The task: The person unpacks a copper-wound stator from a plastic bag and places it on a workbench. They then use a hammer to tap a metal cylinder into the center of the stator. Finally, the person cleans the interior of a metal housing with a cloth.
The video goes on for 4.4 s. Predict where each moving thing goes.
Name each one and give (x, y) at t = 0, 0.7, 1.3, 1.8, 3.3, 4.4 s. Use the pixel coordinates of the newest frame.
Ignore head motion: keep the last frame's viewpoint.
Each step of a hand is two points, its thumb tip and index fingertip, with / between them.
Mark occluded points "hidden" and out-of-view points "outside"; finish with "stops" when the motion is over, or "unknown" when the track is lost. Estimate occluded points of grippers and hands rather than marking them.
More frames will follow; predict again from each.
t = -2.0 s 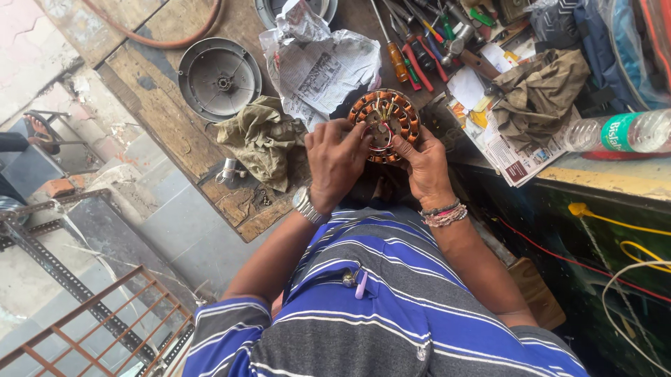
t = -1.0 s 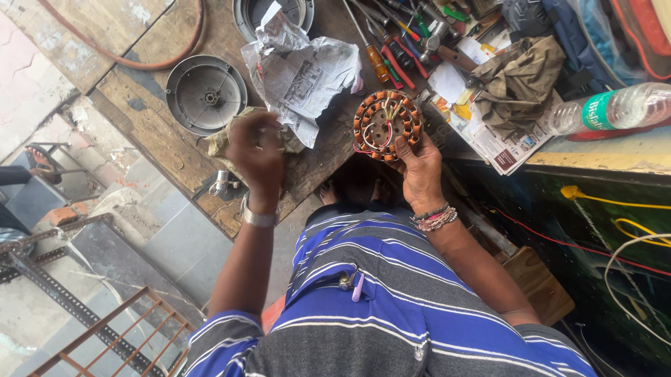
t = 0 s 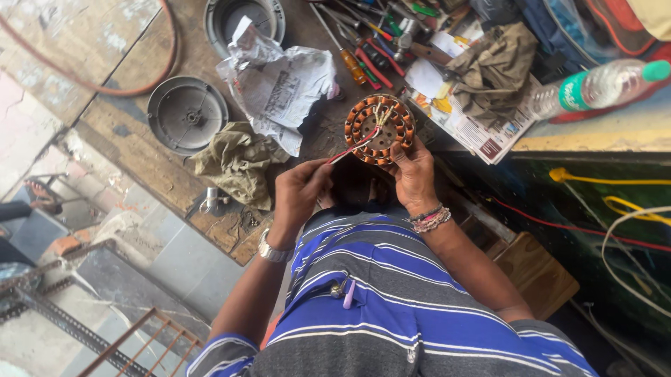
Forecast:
copper-wound stator: (380, 130) (393, 143) (432, 167) (430, 161) (393, 169) (384, 169)
left hand: (329, 169)/(333, 163) (329, 188)/(332, 195) (391, 229)/(393, 231) (405, 272)/(387, 272) (386, 191)/(396, 153) (374, 191)/(385, 155)
right hand: (394, 145)/(393, 129) (409, 161)/(407, 146) (455, 181)/(444, 168) (453, 175)/(443, 164) (406, 167)/(398, 161) (397, 158)/(389, 161)

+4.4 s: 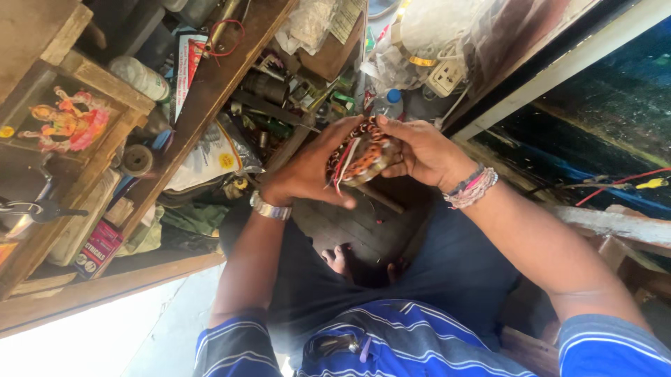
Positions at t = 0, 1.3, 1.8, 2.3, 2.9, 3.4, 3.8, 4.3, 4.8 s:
copper-wound stator: (363, 153) (303, 113) (305, 111) (319, 112) (370, 140) (374, 155) (375, 149) (368, 139) (351, 109)
thin steel shaft: hidden (354, 139) (377, 134) (344, 135) (374, 135) (359, 136) (366, 130) (362, 122) (353, 126)
left hand: (350, 207)/(357, 118) (256, 118)/(299, 93) (260, 115)/(297, 94) (278, 115)/(315, 92) (368, 176)/(328, 81) (359, 202)/(369, 118) (370, 193)/(347, 95) (352, 152)/(349, 104) (335, 125)/(327, 93)
right hand: (384, 119)/(372, 136) (373, 141)/(367, 121) (387, 146)/(391, 142) (367, 151)/(362, 157) (376, 152)/(368, 134) (386, 169)/(363, 166) (381, 154)/(365, 133) (377, 147)/(360, 145) (367, 147)/(361, 144)

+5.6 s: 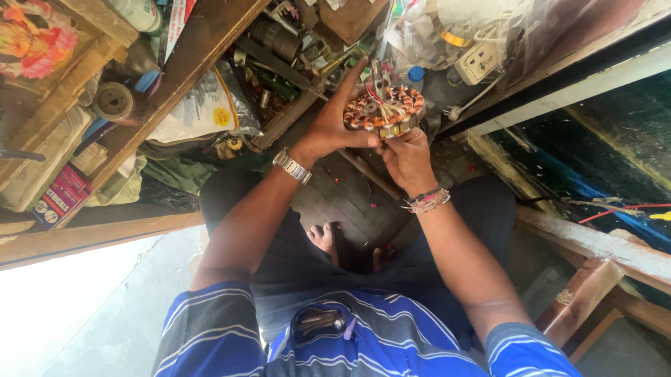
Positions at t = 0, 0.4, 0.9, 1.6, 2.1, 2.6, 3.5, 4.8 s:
copper-wound stator: (384, 112) (391, 114) (383, 108) (385, 113) (389, 110) (364, 90) (397, 106) (422, 127)
thin steel shaft: (380, 92) (387, 93) (380, 92) (383, 98) (383, 100) (369, 96) (401, 116) (412, 116)
left hand: (375, 143)/(360, 59) (373, 91)/(379, 94) (392, 139)/(401, 127) (374, 136)/(379, 76) (363, 117)/(381, 106) (330, 79)/(368, 81) (378, 103)/(392, 100) (168, 73)/(163, 62)
right hand: (389, 132)/(385, 127) (385, 133)/(390, 119) (389, 133)/(387, 119) (382, 136)/(382, 125) (385, 125)/(378, 124) (364, 149)/(427, 83) (363, 139)/(435, 78) (450, 132)/(429, 104)

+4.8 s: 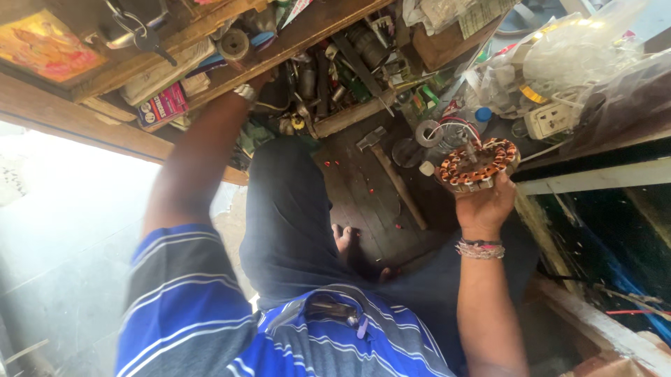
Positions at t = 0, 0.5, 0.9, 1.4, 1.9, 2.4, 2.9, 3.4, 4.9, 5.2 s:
copper-wound stator: (477, 164) (481, 167) (475, 165) (479, 172) (474, 171) (477, 174) (476, 174) (476, 174) (472, 169) (465, 174)
thin steel shaft: (471, 152) (475, 153) (468, 154) (473, 159) (467, 160) (471, 162) (469, 164) (470, 161) (460, 157) (451, 165)
left hand: (268, 52)/(267, 41) (335, 65)/(338, 55) (324, 59)/(321, 51) (335, 30)/(329, 22) unknown
right hand: (504, 177)/(491, 147) (509, 178)/(498, 150) (502, 176)/(487, 145) (509, 183)/(494, 153) (503, 183)/(488, 155) (508, 184)/(494, 156) (508, 186)/(495, 159) (506, 184)/(491, 157) (493, 176)/(492, 149) (487, 180)/(477, 150)

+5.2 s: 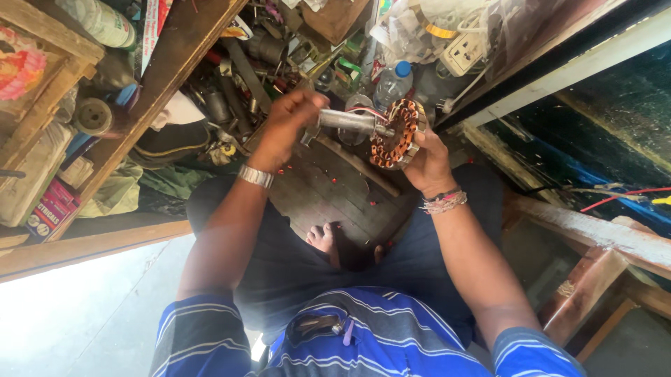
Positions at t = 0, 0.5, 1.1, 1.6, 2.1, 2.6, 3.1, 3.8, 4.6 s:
copper-wound stator: (398, 134) (390, 145) (366, 147) (370, 126) (405, 108) (358, 79) (373, 64) (352, 96) (359, 96)
thin steel shaft: (383, 131) (376, 144) hidden hidden hidden hidden hidden hidden hidden
long metal pipe: (347, 121) (339, 142) (328, 138) (359, 117) (380, 98) (370, 103) (362, 107) hidden hidden
left hand: (324, 104)/(327, 97) (335, 113)/(350, 123) (378, 84)/(381, 83) (408, 52)/(414, 47) (355, 102)/(356, 81) (362, 108)/(350, 90) (358, 91)/(360, 88) (293, 107)/(300, 95) (352, 115)/(356, 87)
right hand: (419, 133)/(402, 106) (415, 139)/(385, 119) (402, 138)/(360, 119) (418, 115)/(363, 96) (433, 105)/(404, 82) (357, 119)/(365, 41) (364, 98)/(371, 35) (362, 134)/(350, 47) (370, 134)/(355, 59)

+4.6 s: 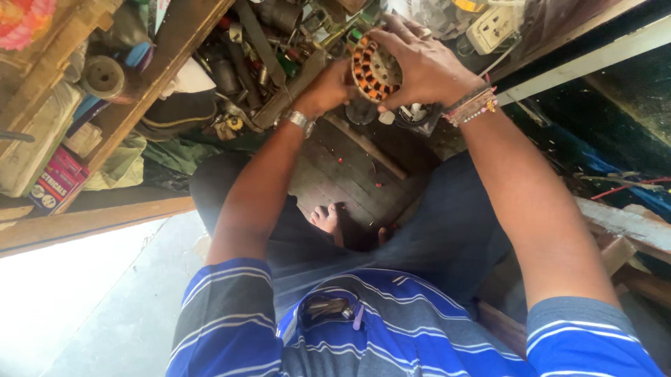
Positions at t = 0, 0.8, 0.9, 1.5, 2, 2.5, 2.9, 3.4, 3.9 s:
wooden-handled hammer: (361, 141) (361, 141) (361, 141) (361, 141) (345, 129) (341, 133) (340, 131) (343, 146) (338, 179)
short metal cylinder: hidden hidden hidden hidden hidden hidden (257, 70) (284, 60) (274, 57)
left hand: (365, 91)/(369, 61) (367, 91)/(373, 78) (364, 91)/(373, 77) (301, 80)/(297, 67) (268, 68)/(267, 48) (259, 61)/(254, 65) (280, 81)/(258, 75) (303, 71)/(288, 57) (274, 54)/(260, 46)
right hand: (384, 111)/(374, 28) (383, 115)/(379, 32) (383, 115)/(378, 32) (432, 107)/(451, 87) (365, 159)/(366, 148) (360, 155)/(364, 141) (353, 161)/(360, 139) (341, 168)/(350, 158) (346, 211)/(344, 193)

